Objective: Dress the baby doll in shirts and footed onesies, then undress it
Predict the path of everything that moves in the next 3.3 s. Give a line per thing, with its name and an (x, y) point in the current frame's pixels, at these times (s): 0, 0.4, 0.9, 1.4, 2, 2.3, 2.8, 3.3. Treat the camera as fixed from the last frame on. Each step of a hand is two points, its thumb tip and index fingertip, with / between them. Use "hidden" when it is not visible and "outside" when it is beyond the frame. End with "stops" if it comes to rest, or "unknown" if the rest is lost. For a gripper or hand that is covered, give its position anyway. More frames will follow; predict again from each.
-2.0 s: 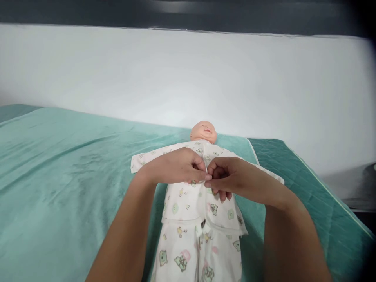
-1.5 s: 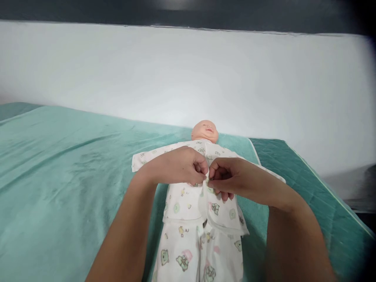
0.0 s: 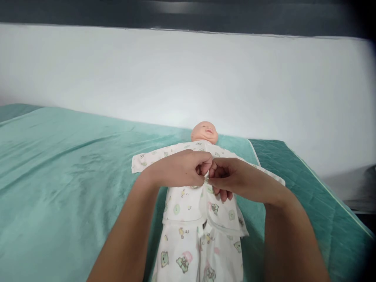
left hand: (199, 182)/(200, 174) (199, 182)/(202, 174) (201, 187)/(204, 183) (210, 181)/(205, 188) (215, 151)/(219, 143) (216, 162)/(217, 145) (216, 161)/(214, 147) (215, 162)/(217, 145)
right hand: (212, 182)/(212, 183) (214, 183)/(212, 182) (212, 177)/(212, 181) (212, 171)/(212, 174) (214, 149)/(209, 145) (213, 150)/(207, 147) (211, 153)/(201, 152) (215, 148)/(207, 145)

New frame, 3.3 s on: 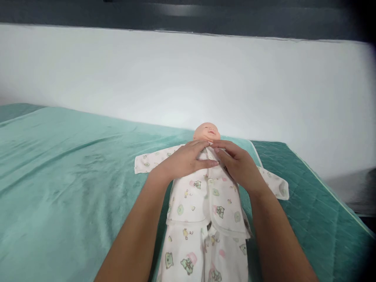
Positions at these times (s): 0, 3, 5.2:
right hand: (219, 149)/(211, 146) outside unknown

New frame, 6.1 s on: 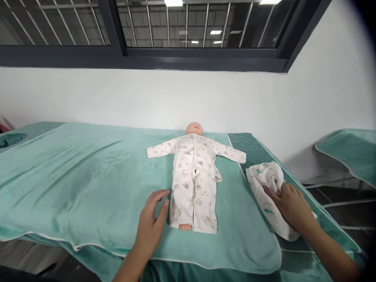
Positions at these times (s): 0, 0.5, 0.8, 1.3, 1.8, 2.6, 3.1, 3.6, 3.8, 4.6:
white onesie with teal print: (253, 202) (273, 189) stops
left hand: (167, 203)/(169, 194) (189, 134)/(193, 132) (192, 134)/(195, 132) (192, 134)/(195, 132) (192, 134)/(197, 132) (193, 135)/(197, 133) (192, 140)/(195, 139) (193, 139)/(197, 138) (193, 140)/(198, 138) (192, 141)/(196, 141)

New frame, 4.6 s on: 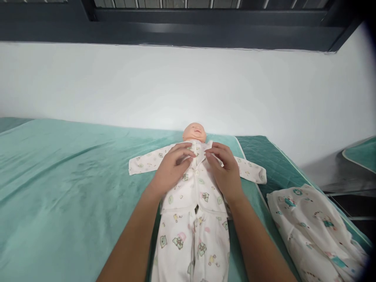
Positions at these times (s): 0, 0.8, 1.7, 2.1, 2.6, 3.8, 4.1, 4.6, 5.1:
white printed button-up baby shirt: (195, 177) (195, 183) (194, 185) (186, 180) (162, 192) (227, 184) (162, 188) (160, 188) (164, 182)
left hand: (191, 159)/(197, 158) (197, 179)/(195, 179) (198, 179)/(202, 175) (187, 165)/(185, 165) (175, 153)/(177, 150) (156, 156)/(164, 148) (156, 154)/(163, 148) (157, 153)/(159, 153) (150, 155)/(155, 148)
right hand: (210, 155)/(206, 155) (200, 176)/(205, 183) (203, 171)/(205, 181) (213, 165)/(215, 169) (216, 160)/(216, 156) (231, 156)/(225, 151) (200, 147)/(197, 140) (163, 161)/(161, 154) (173, 152)/(168, 148)

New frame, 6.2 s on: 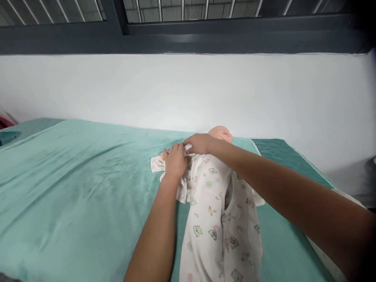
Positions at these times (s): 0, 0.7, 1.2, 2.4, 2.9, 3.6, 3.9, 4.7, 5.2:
baby doll: (219, 137) (210, 135) (210, 134) (203, 129) (211, 149) stops
white printed button-up baby shirt: (184, 186) (254, 185) (255, 178) (255, 172) (274, 170) stops
white printed baby pants: (219, 221) (219, 221) (219, 221) (219, 221) (219, 221) (212, 207) (213, 212) (213, 217) (211, 215)
left hand: (185, 155)/(184, 144) (178, 154)/(181, 143) (238, 156)/(238, 158) (233, 145)/(236, 142) (245, 150)/(242, 143) (203, 158)/(209, 148) (213, 171)/(213, 165) (212, 164)/(209, 163) (213, 166)/(208, 160)
right hand: (188, 152)/(183, 147) (247, 159)/(244, 156) (253, 155)/(249, 156) (261, 152)/(259, 153) (260, 148)/(255, 139) (224, 161)/(216, 151) (222, 164)/(215, 152) (214, 174)/(219, 160) (213, 174)/(221, 164)

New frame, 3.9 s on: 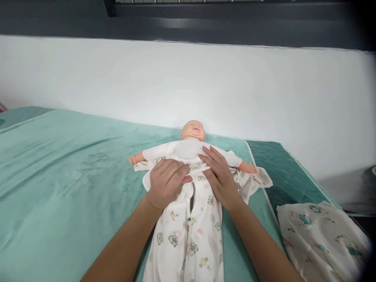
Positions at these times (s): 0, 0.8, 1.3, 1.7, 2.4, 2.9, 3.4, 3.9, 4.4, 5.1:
white printed baby pants: (187, 223) (188, 227) (187, 224) (187, 227) (186, 228) (186, 230) (185, 239) (186, 255) (187, 245) (193, 239)
left hand: (190, 178)/(192, 171) (194, 168)/(192, 166) (196, 170)/(191, 164) (190, 170)/(181, 180) (185, 169)/(176, 179) (178, 169)/(169, 182) (171, 178)/(160, 192) (168, 191)/(157, 207) (178, 183)/(169, 197) (183, 195)/(175, 209)
right hand: (205, 169)/(199, 156) (196, 180)/(203, 164) (195, 179)/(205, 169) (193, 181)/(205, 175) (196, 182)/(210, 183) (201, 184)/(221, 188) (209, 189)/(218, 190) (217, 200)/(220, 191) (222, 193)/(223, 198) (223, 189)/(221, 183)

